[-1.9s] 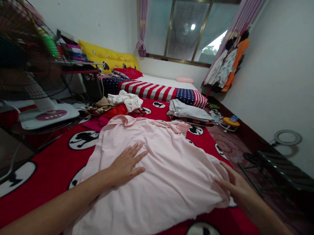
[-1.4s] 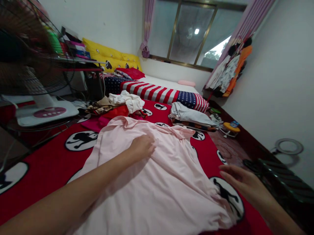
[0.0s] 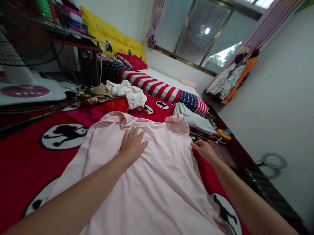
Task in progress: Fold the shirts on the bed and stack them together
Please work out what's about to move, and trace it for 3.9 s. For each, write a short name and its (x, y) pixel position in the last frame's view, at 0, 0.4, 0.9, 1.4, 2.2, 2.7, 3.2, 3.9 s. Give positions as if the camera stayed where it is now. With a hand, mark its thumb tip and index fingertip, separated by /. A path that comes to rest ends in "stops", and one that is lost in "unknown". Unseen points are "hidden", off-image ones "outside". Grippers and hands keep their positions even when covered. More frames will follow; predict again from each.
light pink T-shirt: (145, 173) (146, 175) (146, 176) (145, 176) (146, 179) (148, 176) (144, 164) (152, 174)
left hand: (147, 140)/(144, 132) (146, 141)/(144, 132) (146, 141)/(144, 132) (146, 141)/(144, 132) (146, 141)/(144, 132) (138, 129)/(133, 117) (128, 124)/(128, 111) (141, 102)/(141, 101)
right hand: (189, 144)/(192, 147) (193, 150)/(195, 151) (198, 149)/(197, 148) (189, 150)/(187, 147) (190, 150)/(187, 147) (190, 149)/(188, 146) (181, 132)/(182, 134) (230, 139)/(227, 138)

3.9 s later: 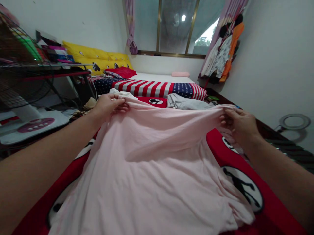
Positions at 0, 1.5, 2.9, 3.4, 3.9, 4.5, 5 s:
light pink T-shirt: (155, 163) (165, 143) (160, 138) (160, 125) (155, 154) (159, 177) (165, 168)
left hand: (126, 101)/(126, 101) (95, 138)/(101, 133) (118, 147)/(117, 139) unknown
right hand: (222, 109)/(219, 108) (250, 147)/(247, 145) (210, 150)/(221, 155) (243, 130)/(247, 131) (213, 152)/(213, 151) outside/(263, 234) (229, 161)/(230, 163)

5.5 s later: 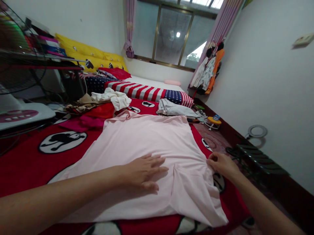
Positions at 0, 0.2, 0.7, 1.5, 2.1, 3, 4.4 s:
light pink T-shirt: (152, 157) (150, 163) (148, 156) (146, 155) (151, 164) (148, 168) (150, 147)
left hand: (159, 190)/(169, 170) (158, 150)/(161, 139) (143, 131)/(141, 125) unknown
right hand: (209, 159)/(209, 162) (201, 151)/(201, 153) (197, 134)/(195, 133) (190, 114)/(190, 114) (199, 140)/(196, 139) (188, 143)/(189, 145) (186, 133)/(187, 130)

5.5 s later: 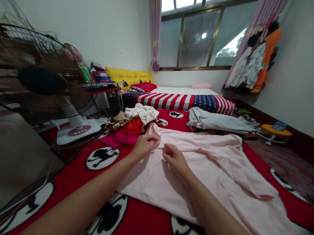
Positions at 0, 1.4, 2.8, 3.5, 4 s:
light pink T-shirt: (191, 168) (191, 173) (182, 172) stops
left hand: (154, 142)/(158, 141) (151, 138)/(149, 138) (173, 152)/(175, 149) (177, 153)/(179, 146) (177, 154)/(179, 147)
right hand: (163, 154)/(161, 145) (161, 160)/(157, 152) (195, 158)/(192, 153) (237, 173)/(235, 175) (232, 137)/(229, 135)

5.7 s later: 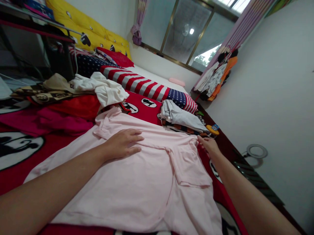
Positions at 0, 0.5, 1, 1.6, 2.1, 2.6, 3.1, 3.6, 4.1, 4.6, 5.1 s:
light pink T-shirt: (137, 173) (138, 173) (138, 172) (142, 170) (146, 173) (159, 163) (155, 146) (156, 145) (152, 144) (155, 145) (142, 189)
left hand: (141, 148)/(144, 140) (140, 148)/(144, 140) (140, 148)/(144, 140) (135, 157)/(140, 155) (15, 216)/(35, 200) (57, 150)/(64, 146) (120, 116)/(119, 115) (124, 122)/(126, 114) (123, 150)/(132, 151) (101, 131)/(111, 133) (93, 193)/(100, 182)

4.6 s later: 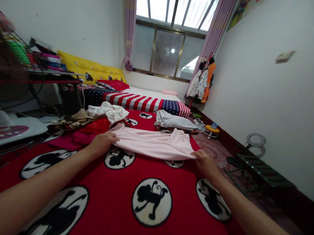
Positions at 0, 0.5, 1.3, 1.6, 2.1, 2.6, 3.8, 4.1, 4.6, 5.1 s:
light pink T-shirt: (153, 144) (146, 169) (140, 166) (136, 168) (140, 173) (136, 171) (132, 167) (131, 167) stops
left hand: (113, 140)/(120, 140) (116, 170)/(119, 167) (180, 159)/(176, 148) (169, 156)/(171, 149) (159, 142)/(159, 143) (168, 146)/(165, 149) (165, 158)/(170, 158) (167, 157)/(171, 159) (166, 157)/(170, 157) (175, 166)/(174, 152)
right hand: (198, 157)/(190, 154) (201, 181)/(199, 178) (189, 154)/(189, 149) (194, 158)/(194, 157) (187, 143)/(188, 144) (187, 142)/(188, 142) (189, 151)/(190, 152) (176, 145)/(174, 142) (169, 146)/(169, 143) (179, 157)/(178, 147)

